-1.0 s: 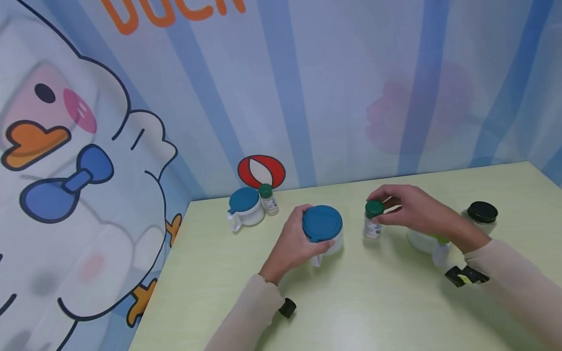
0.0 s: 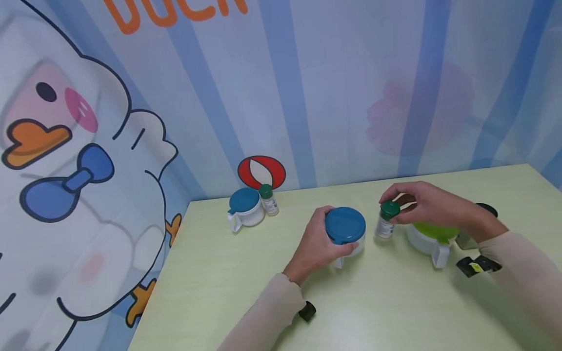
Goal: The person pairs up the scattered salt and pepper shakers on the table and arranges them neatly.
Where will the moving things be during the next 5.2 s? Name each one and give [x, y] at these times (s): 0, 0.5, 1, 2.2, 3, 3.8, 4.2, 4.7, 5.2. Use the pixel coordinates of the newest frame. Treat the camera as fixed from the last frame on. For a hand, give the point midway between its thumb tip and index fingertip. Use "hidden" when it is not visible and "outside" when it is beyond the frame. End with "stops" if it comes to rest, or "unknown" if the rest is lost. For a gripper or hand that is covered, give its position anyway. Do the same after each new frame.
white jar with blue lid: [345, 232] [351, 232] [360, 234] stops
left hand: [340, 221] [345, 219] [354, 221] [356, 223] [353, 227] stops

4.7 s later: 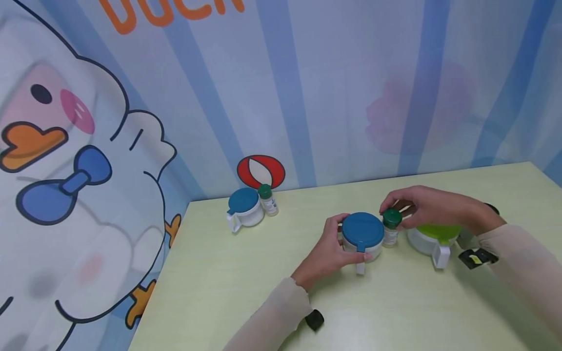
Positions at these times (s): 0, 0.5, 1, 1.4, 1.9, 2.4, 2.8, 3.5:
left hand: [352, 228] [353, 228] [355, 227] [354, 227] [347, 227] [319, 220] [298, 214] [264, 204]
right hand: [378, 218] [379, 218] [381, 218] [381, 218] [378, 215] [360, 210] [339, 205] [308, 202]

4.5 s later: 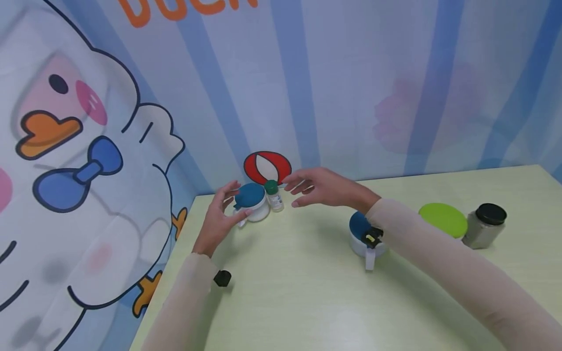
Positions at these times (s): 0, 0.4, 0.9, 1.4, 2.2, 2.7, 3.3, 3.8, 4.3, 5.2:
right hand: [285, 193] [279, 191] [272, 186] [269, 183] [269, 185] [272, 191] stops

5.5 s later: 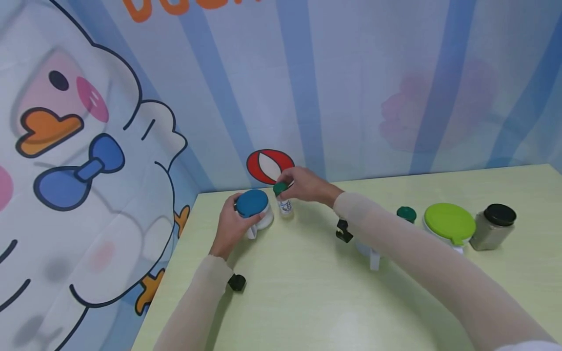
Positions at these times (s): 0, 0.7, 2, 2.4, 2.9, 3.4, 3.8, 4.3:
white jar with blue lid: [254, 210] [256, 211] [267, 222] [274, 227] [285, 235] [295, 237] [300, 237] [302, 239]
small green-capped shaker: [283, 200] [292, 202] [312, 213] [317, 220] [322, 224] [325, 228] [328, 229] [331, 231]
left hand: [254, 200] [255, 202] [266, 211] [272, 216] [283, 223] [292, 226] [298, 225] [300, 226]
right hand: [277, 191] [285, 196] [305, 206] [310, 212] [314, 215] [317, 218] [318, 218] [321, 222]

